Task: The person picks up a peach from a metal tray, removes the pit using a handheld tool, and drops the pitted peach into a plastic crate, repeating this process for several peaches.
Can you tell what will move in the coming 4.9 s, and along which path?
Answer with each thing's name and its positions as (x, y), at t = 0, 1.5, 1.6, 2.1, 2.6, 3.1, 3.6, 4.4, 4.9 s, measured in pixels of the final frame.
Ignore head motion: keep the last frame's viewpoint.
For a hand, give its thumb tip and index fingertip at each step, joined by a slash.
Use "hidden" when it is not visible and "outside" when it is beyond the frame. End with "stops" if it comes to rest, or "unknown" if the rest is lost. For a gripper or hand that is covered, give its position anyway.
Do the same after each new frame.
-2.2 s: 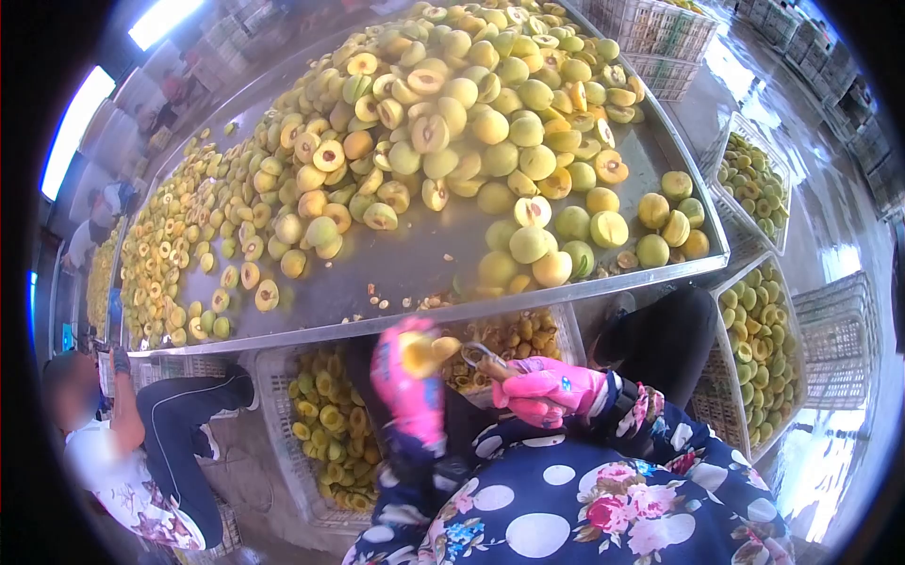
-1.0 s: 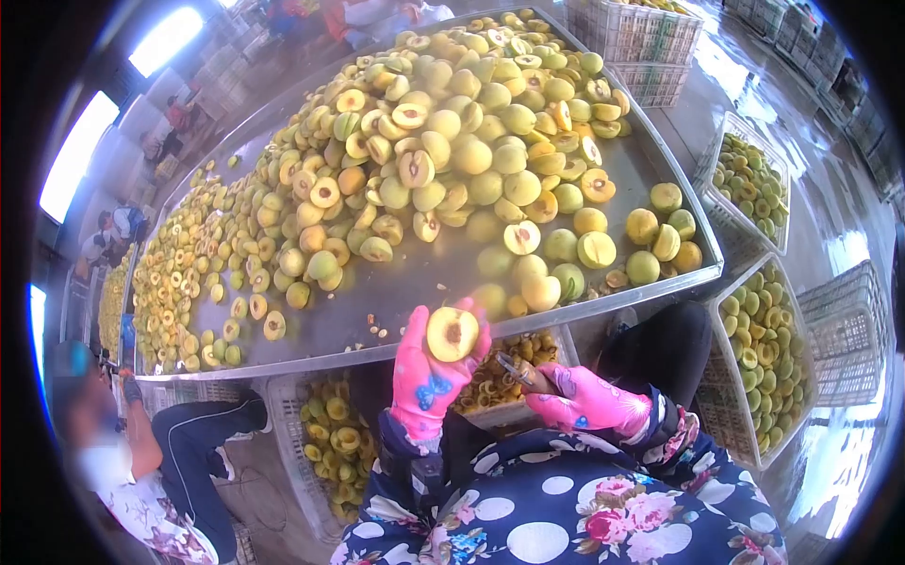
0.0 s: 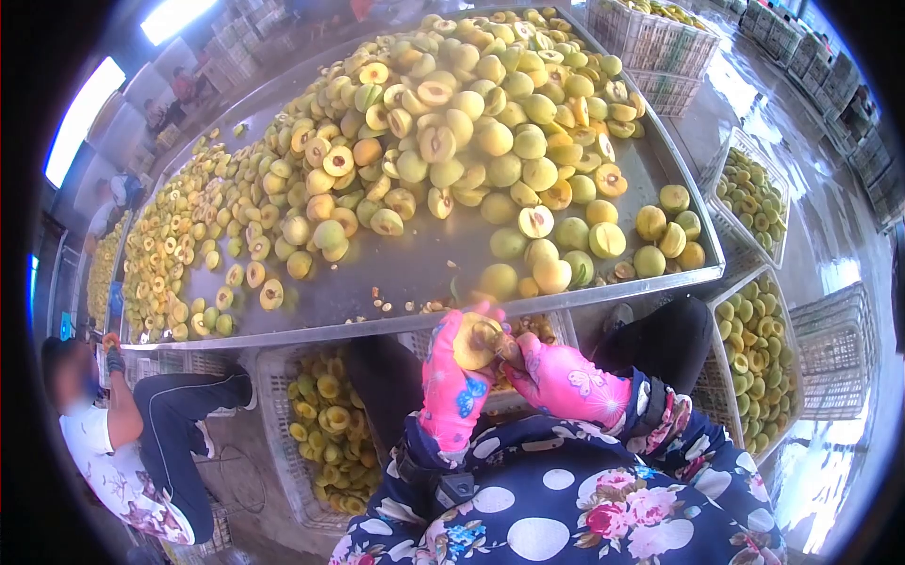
wooden-handled pitting tool: (503, 346) (484, 364) (483, 365) (490, 377) (480, 377) (521, 382) (549, 370) (550, 317) (554, 308)
yellow peach half: (475, 342) (470, 353) (472, 354) (481, 368) (471, 353) (319, 391) hidden hidden hidden
green-yellow peach half: (508, 243) (508, 243) (508, 243) (508, 243) (508, 243) (508, 243) (515, 240) (513, 315) (497, 327)
left hand: (447, 316)/(479, 305) (462, 332)/(462, 329) (464, 332)/(465, 328) (484, 354)/(487, 350) (456, 336)/(463, 327) (333, 379)/(320, 370) (516, 248)/(520, 222) (484, 300)/(504, 279) (476, 301)/(510, 294)
right hand: (509, 377)/(523, 358) (491, 386)/(491, 373) (492, 389)/(493, 384) (505, 401)/(510, 401) (483, 396)/(509, 406) (523, 399)/(533, 394) (549, 386)/(558, 389) (546, 338)/(533, 337) (540, 336)/(544, 316)

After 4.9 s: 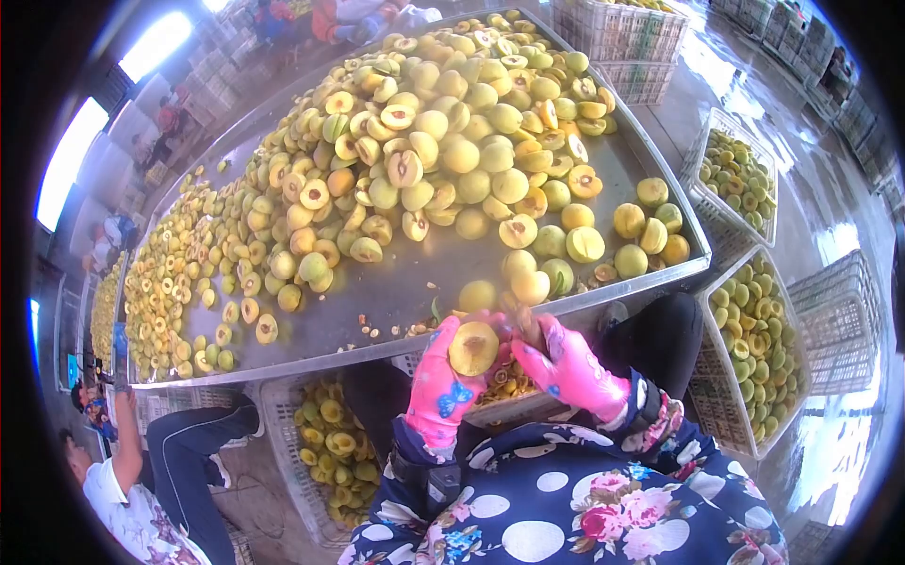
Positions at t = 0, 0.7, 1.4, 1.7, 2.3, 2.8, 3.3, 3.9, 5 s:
wooden-handled pitting tool: (526, 325) (504, 367) (502, 366) (503, 367) (493, 376) (495, 378) (496, 385) (501, 380) (556, 362)
green-yellow peach half: (474, 347) (482, 357) (482, 359) (484, 360) (477, 355) (478, 367) (481, 373) (389, 386) hidden
peach half with red pit: (518, 230) (518, 230) (518, 230) (518, 230) (518, 230) (518, 230) (518, 230) (518, 230) (496, 243)
left hand: (449, 325)/(483, 313) (461, 332)/(491, 320) (463, 334)/(490, 326) (468, 337)/(491, 330) (460, 338)/(481, 331) (468, 344)/(486, 346) (474, 350)/(492, 354) (396, 375)/(393, 366) (489, 230)/(493, 221)
right hand: (513, 354)/(517, 333) (508, 398)/(514, 379) (512, 395)/(514, 379) (511, 399)/(511, 381) (494, 398)/(503, 409) (498, 396)/(517, 413) (503, 405)/(505, 410) (510, 405)/(516, 416) (559, 383)/(562, 390)

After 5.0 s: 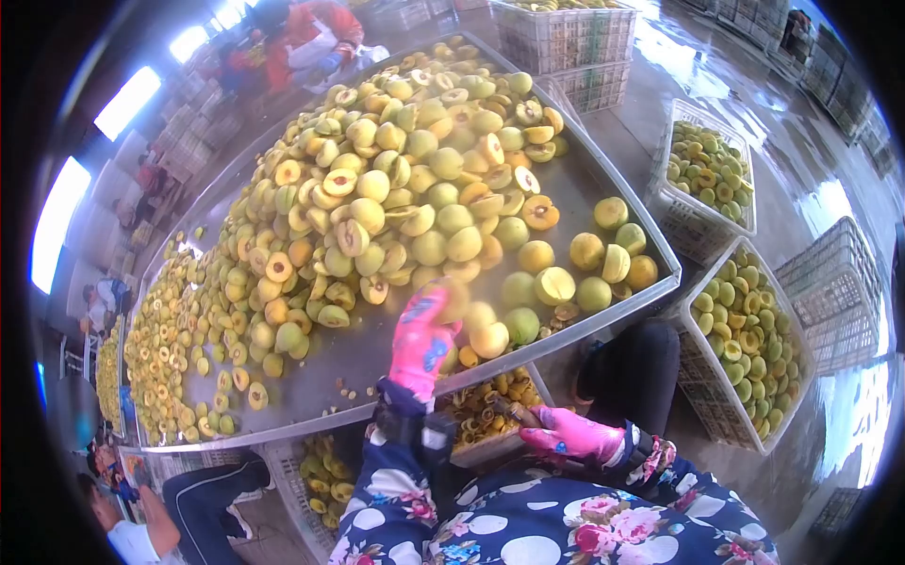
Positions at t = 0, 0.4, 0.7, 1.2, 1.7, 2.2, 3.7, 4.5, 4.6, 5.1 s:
wooden-handled pitting tool: (519, 414) (481, 392) (440, 415) (430, 486) (440, 451) stops
peach half with red pit: (450, 299) (407, 424) (429, 451) (426, 440) (403, 445) (408, 449) (428, 437) stops
left hand: (432, 296)/(437, 283) (373, 398)/(406, 387) (414, 428)/(421, 412) (400, 415)/(418, 412) (373, 421)/(397, 409) (379, 423)/(403, 413) (417, 418)/(423, 413) stops
right hand: (522, 435)/(529, 438) (475, 425)/(473, 406) (440, 440)/(439, 419) (435, 507)/(444, 501) (448, 478)/(456, 457) (447, 471)/(456, 455) (460, 475)/(464, 468) (450, 473)/(457, 469) (453, 470)/(461, 464) (446, 469)/(452, 467)

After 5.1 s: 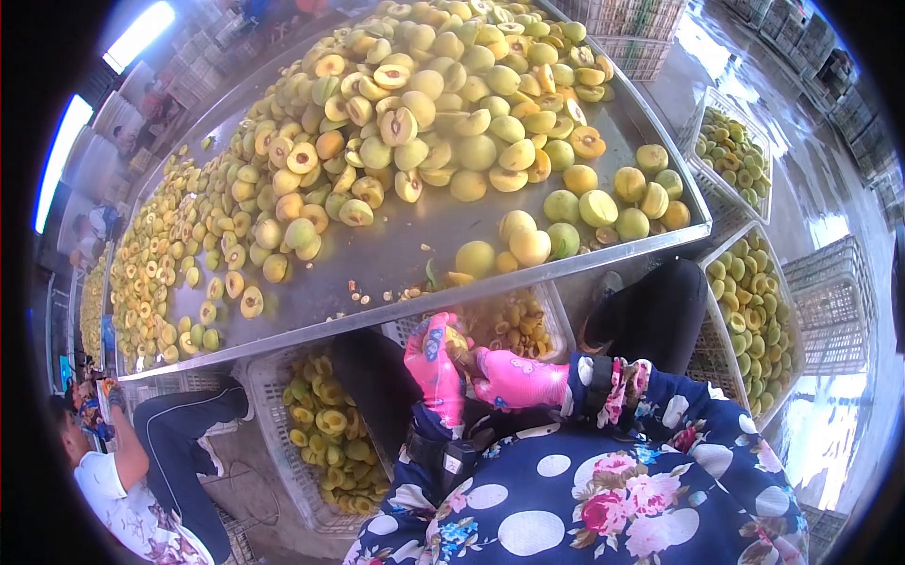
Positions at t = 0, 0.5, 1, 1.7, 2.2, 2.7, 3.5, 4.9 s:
wooden-handled pitting tool: (467, 360) (468, 365) (464, 354) (521, 358) (531, 330) (501, 331) (500, 353) (474, 360)
yellow peach half: (475, 258) (475, 258) (475, 258) (475, 258) (448, 282) (461, 326) (468, 347) (461, 337)
left hand: (439, 320)/(444, 319) (450, 323)/(458, 322) (414, 313)/(426, 306) (474, 249)/(453, 227) (413, 259)/(463, 251) (425, 288)/(482, 288) (446, 312)/(486, 324) (439, 316)/(451, 305)
right hand: (472, 385)/(476, 384) (477, 390)/(482, 392) (472, 376)/(482, 389) (525, 372)/(537, 372) (534, 356)/(527, 353) (515, 364)/(512, 340) (519, 377)/(520, 362) (479, 382)/(511, 393)

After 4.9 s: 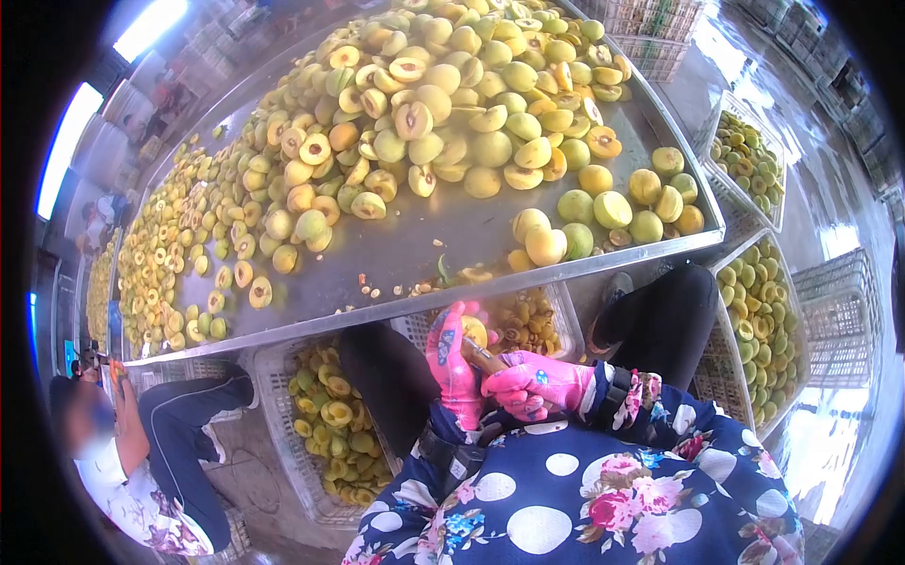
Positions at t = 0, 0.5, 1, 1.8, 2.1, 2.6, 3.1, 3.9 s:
wooden-handled pitting tool: (484, 359) (491, 361) (535, 357) (535, 308) (529, 311) (515, 320) (514, 327) (564, 349)
yellow peach half: (471, 335) (321, 385) hidden hidden hidden hidden hidden hidden
pale yellow peach half: (530, 226) (530, 226) (535, 225) (486, 276) (494, 292) (503, 294) (496, 299) hidden
left hand: (450, 313)/(462, 303) (303, 367)/(301, 360) (511, 237)/(537, 205) (457, 249)/(491, 240) (468, 266)/(502, 255) (490, 266)/(504, 266) (472, 273)/(484, 264) (586, 235)/(560, 241)
right hand: (488, 381)/(519, 394) (502, 386)/(508, 383) (545, 371)/(547, 361) (540, 340)/(541, 329) (534, 342)/(538, 324) (530, 352)/(529, 327) (523, 351)/(526, 369) (558, 371)/(560, 368)

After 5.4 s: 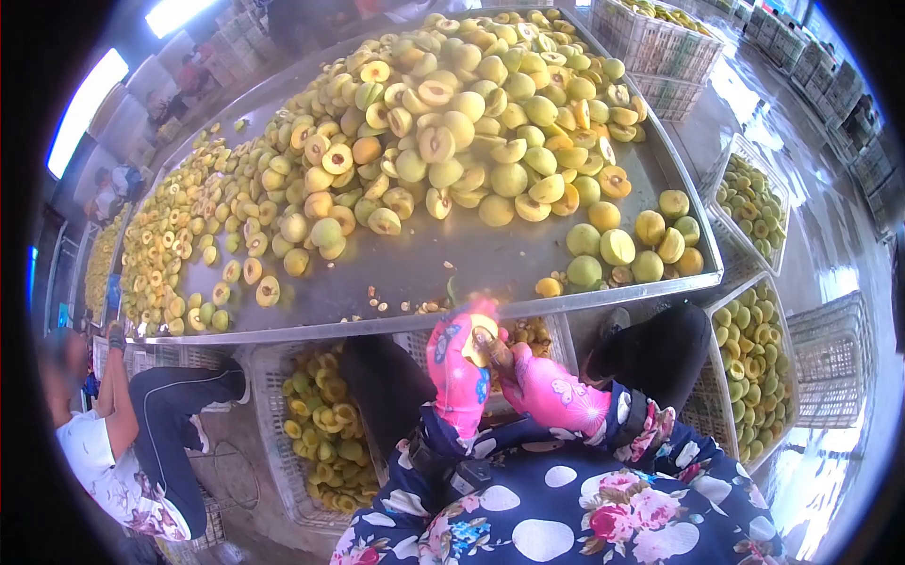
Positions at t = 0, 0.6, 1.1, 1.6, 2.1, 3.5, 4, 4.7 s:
wooden-handled pitting tool: (495, 349) (487, 346) (483, 357) (481, 367) (487, 397) (539, 293) (535, 294) (528, 299)
orange-yellow peach half: (479, 339) (471, 335) (469, 338) (469, 344) (487, 365) hidden hidden hidden
yellow peach half: hidden hidden hidden hidden hidden (465, 272) (508, 317) (491, 321)
left hand: (457, 320)/(478, 303) (443, 319)/(460, 299) (447, 326)/(460, 308) (453, 328)/(459, 322) (481, 343)/(488, 337) (447, 272)/(461, 255) (518, 339)/(508, 285) (471, 316)/(480, 310)
right hand: (505, 385)/(511, 369) (497, 373)/(503, 360) (487, 385)/(497, 373) (480, 394)/(488, 394) (493, 420)/(506, 427) (529, 316)/(524, 311) (513, 313)/(517, 308) (511, 326)/(510, 317)

